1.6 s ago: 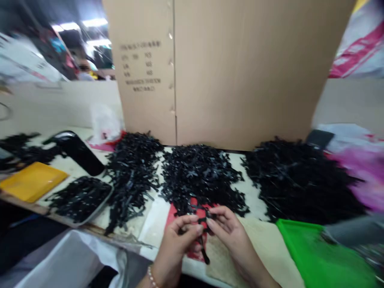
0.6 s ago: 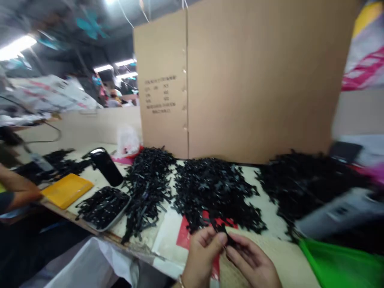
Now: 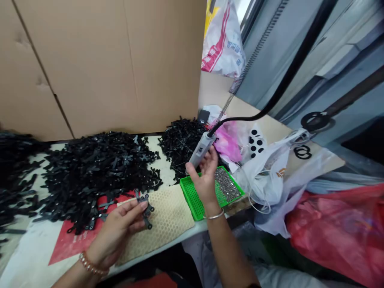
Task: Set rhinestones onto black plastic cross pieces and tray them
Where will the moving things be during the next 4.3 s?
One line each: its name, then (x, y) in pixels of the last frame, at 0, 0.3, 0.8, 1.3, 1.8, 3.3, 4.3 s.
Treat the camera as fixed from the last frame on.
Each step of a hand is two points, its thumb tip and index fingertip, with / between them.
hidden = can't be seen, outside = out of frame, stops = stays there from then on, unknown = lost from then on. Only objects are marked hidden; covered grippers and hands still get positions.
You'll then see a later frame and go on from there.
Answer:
grey electric screwdriver: (201, 150) (214, 159) (231, 181) (230, 182) (229, 182) (211, 165) (209, 166)
black plastic cross assembly: (144, 208) (169, 203) (176, 204) stops
left hand: (150, 207)/(146, 208) (175, 199)/(170, 203) (184, 201)/(177, 204) stops
right hand: (191, 165)/(209, 150) (199, 166)/(203, 157) (213, 181)/(212, 179) (213, 181)/(213, 179) (212, 182)/(212, 179) (194, 167)/(191, 164) (192, 167)/(190, 164)

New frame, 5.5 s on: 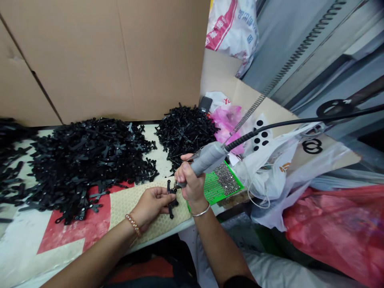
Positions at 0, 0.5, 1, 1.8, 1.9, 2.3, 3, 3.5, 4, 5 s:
grey electric screwdriver: (204, 161) (194, 159) (233, 166) (228, 175) (227, 175) (226, 175) (216, 170) (211, 170) (209, 172) hidden
right hand: (184, 163)/(183, 159) (173, 167)/(173, 164) (213, 166)/(213, 163) (210, 176)/(209, 172) (209, 176)/(208, 172) (208, 176)/(208, 173) (197, 172)/(194, 167) (191, 173)/(189, 168) (188, 175)/(183, 165) unknown

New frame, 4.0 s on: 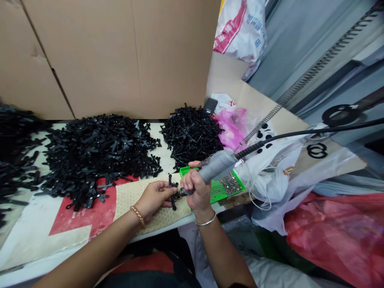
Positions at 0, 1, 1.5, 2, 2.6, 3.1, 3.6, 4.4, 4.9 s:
grey electric screwdriver: (212, 169) hidden hidden (221, 154) (231, 168) (234, 178) (229, 176) (219, 161) (209, 159)

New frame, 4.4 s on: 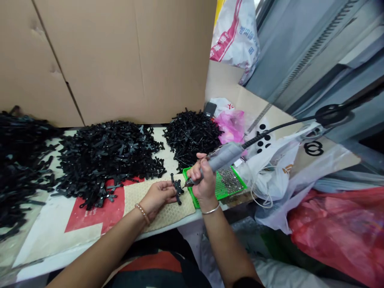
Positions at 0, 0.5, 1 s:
grey electric screwdriver: (220, 160) (210, 158) (210, 159)
right hand: (203, 159)/(198, 157) (193, 159)/(190, 158) (193, 160)/(191, 158)

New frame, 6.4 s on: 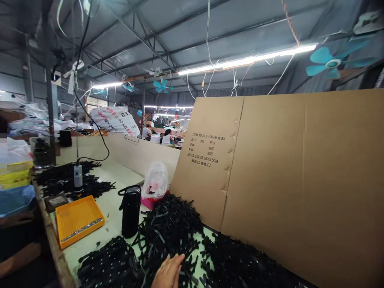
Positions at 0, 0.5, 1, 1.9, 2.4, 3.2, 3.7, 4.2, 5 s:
black plastic cross piece with curved leg: hidden (176, 255) outside outside outside outside outside outside outside
left hand: (178, 270)/(185, 258) (183, 257)/(177, 239) outside unknown

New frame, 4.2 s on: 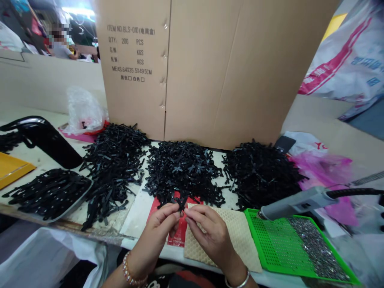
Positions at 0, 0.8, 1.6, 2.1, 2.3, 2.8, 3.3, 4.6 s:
black plastic cross piece with curved leg: (182, 205) (180, 203) (187, 216) (187, 222) (186, 225) (184, 230) (186, 230) (201, 236)
curved black plastic strip: hidden hidden (221, 178) (217, 181) (225, 179) (195, 208) (224, 187) (204, 208)
left hand: (180, 213)/(182, 214) (179, 203)/(179, 207) (189, 209)/(189, 218) (188, 214)/(188, 223) (189, 217)/(188, 226) (185, 222)/(187, 222) (186, 221)/(187, 230) (204, 226)/(203, 236)
right hand: (192, 221)/(185, 211) (217, 200)/(210, 189) (219, 181)/(219, 178) (217, 182)/(215, 178) (224, 184)/(224, 180) (197, 211)/(192, 204) (223, 189)/(222, 185) (200, 212)/(196, 197)

